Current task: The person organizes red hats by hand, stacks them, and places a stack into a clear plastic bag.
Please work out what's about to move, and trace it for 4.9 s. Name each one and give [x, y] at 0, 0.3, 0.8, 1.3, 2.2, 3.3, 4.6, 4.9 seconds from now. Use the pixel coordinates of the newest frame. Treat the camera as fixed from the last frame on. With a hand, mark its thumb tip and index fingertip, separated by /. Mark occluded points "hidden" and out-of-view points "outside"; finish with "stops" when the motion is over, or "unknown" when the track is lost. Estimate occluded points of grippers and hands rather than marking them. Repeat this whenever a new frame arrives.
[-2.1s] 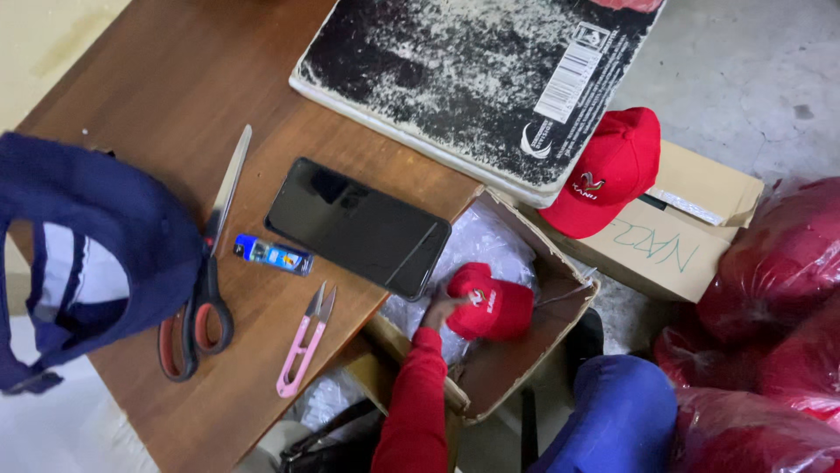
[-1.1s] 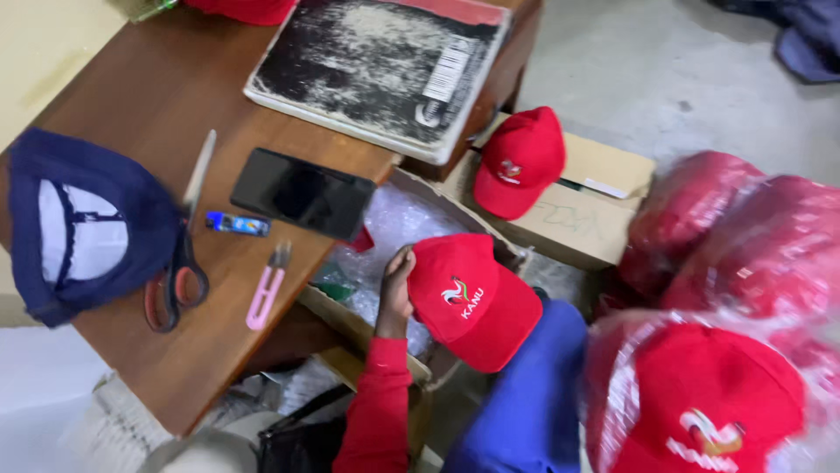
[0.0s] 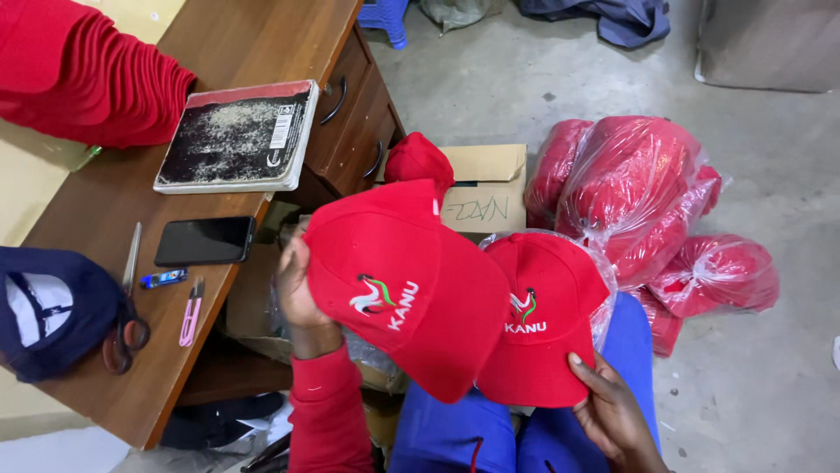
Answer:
red KANU cap: [400, 289] [529, 347] [536, 329] [338, 268] [363, 322] stops
red KANU cap: [541, 315] [538, 317] [534, 319] [530, 321] [619, 297] [389, 267] stops
clear plastic bag of stacked red caps: [549, 313] [566, 307] [542, 317] [536, 317] [528, 320] [551, 326] [536, 297] [528, 301]
left hand: [295, 240]/[315, 223] [467, 253]/[479, 233] [525, 241]/[528, 249] [350, 262]/[356, 249] [505, 324]/[527, 278] [346, 308]/[359, 307] [574, 303]/[573, 299] [568, 338]/[558, 315]
right hand: [572, 359]/[560, 334] [580, 363]/[564, 336] [617, 348]/[564, 340] [578, 364]/[558, 344] [648, 375]/[635, 351] [711, 359]/[690, 338] [604, 317]/[597, 312] [537, 324]/[543, 319]

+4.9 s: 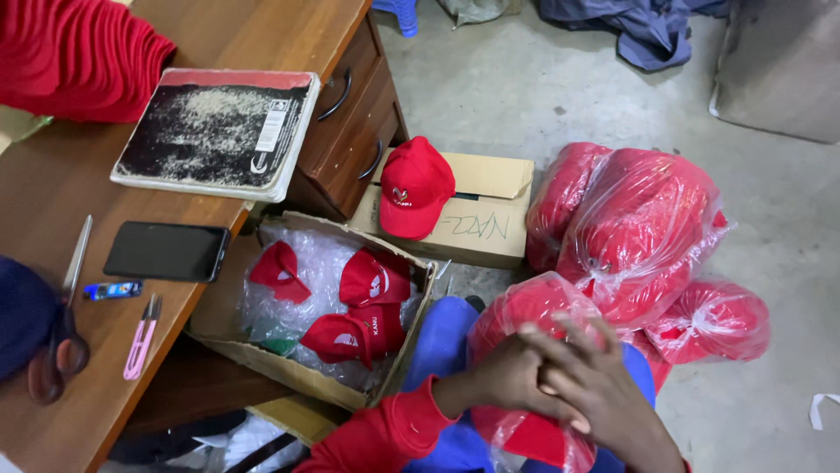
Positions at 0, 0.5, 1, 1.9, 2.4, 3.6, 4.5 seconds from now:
clear plastic bag of stacked red caps: [535, 365] [538, 365] [537, 360] [547, 346] [544, 349] [539, 343] [535, 342]
left hand: [580, 423]/[567, 384] [580, 403]/[555, 404] [477, 364]/[479, 319] [545, 357]/[556, 358] [552, 383]/[575, 358] [562, 371]/[554, 372] [576, 355]/[612, 349]
right hand: [544, 395]/[549, 387] [561, 404]/[543, 350] [610, 377]/[586, 383] [567, 343]/[553, 342] [547, 370]/[546, 346] [544, 354]/[529, 347] [526, 373]/[522, 377]

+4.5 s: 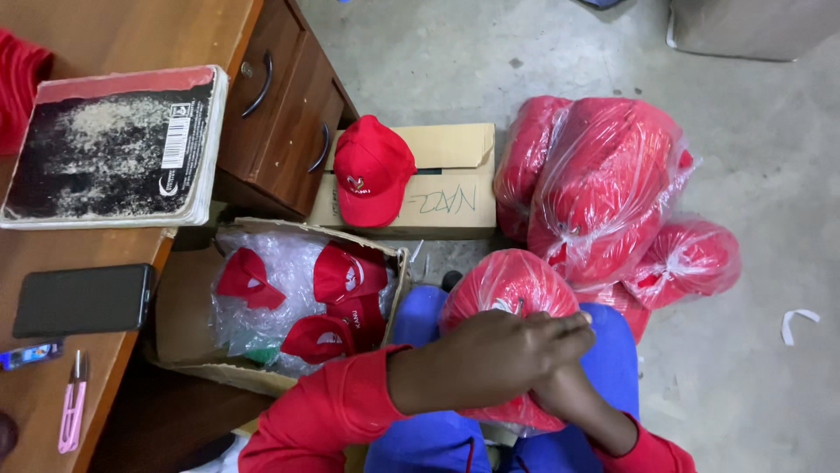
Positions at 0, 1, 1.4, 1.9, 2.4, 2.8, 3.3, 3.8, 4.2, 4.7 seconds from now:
left hand: [550, 352]/[587, 340] [525, 370]/[537, 374] [511, 349]/[520, 344] [515, 339]/[539, 327] [504, 322]/[499, 330] [473, 342]/[488, 345] [522, 357]/[522, 352] [513, 347]/[512, 345] [489, 325]/[494, 327] [521, 355]/[516, 354]
right hand: [506, 363]/[503, 367] [527, 352]/[506, 355] [531, 368]/[521, 363] [528, 387]/[523, 372] [553, 380]/[536, 356] [552, 361]/[551, 356] [537, 360]/[520, 349] [514, 354]/[509, 338] [524, 354]/[512, 350] [515, 340]/[512, 335]

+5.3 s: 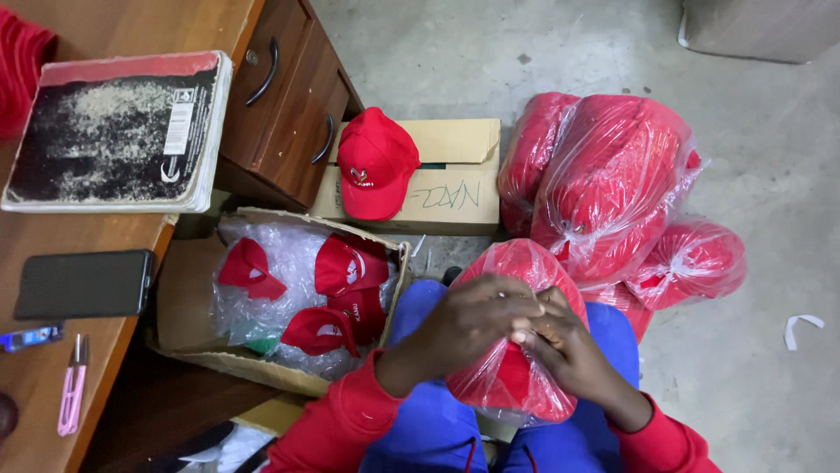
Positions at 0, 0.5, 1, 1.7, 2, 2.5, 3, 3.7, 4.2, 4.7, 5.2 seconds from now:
left hand: [522, 322]/[539, 308] [510, 321]/[510, 332] [515, 332]/[521, 326] [497, 336]/[509, 307] [505, 326]/[504, 330] [487, 320]/[488, 323] [517, 354]/[521, 360] [528, 323]/[504, 322] [537, 342]/[501, 343] [497, 319]/[513, 314] [494, 318]/[509, 317]
right hand: [516, 337]/[512, 335] [524, 332]/[505, 331] [514, 341]/[509, 331] [524, 342]/[512, 341] [522, 343]/[510, 344] [532, 359]/[518, 363] [514, 331]/[507, 314] [529, 326]/[514, 315] [522, 334]/[521, 325] [516, 337]/[517, 327] [531, 336]/[524, 335]

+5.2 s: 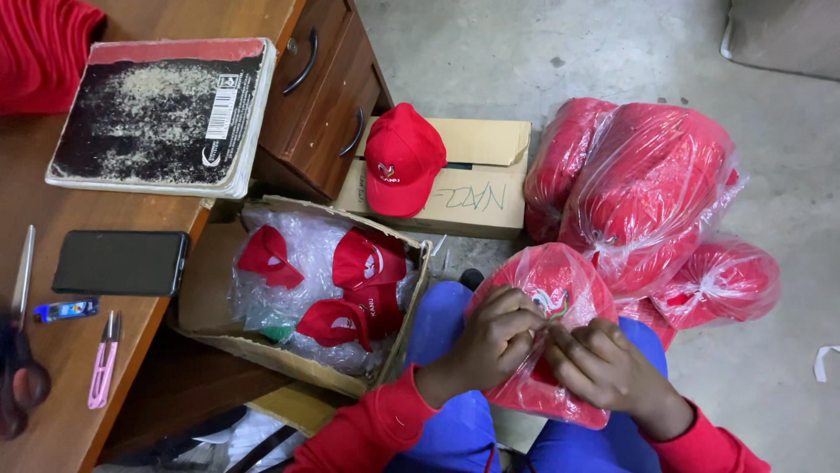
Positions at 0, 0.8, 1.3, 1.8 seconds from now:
clear plastic bag of stacked red caps: [542, 334] [547, 332] [538, 329] outside
left hand: [529, 327]/[545, 327] [519, 322]/[538, 315] [503, 315]/[499, 287] outside
right hand: [564, 348]/[556, 346] [568, 366]/[557, 361] [589, 379]/[595, 339] outside/[802, 460]

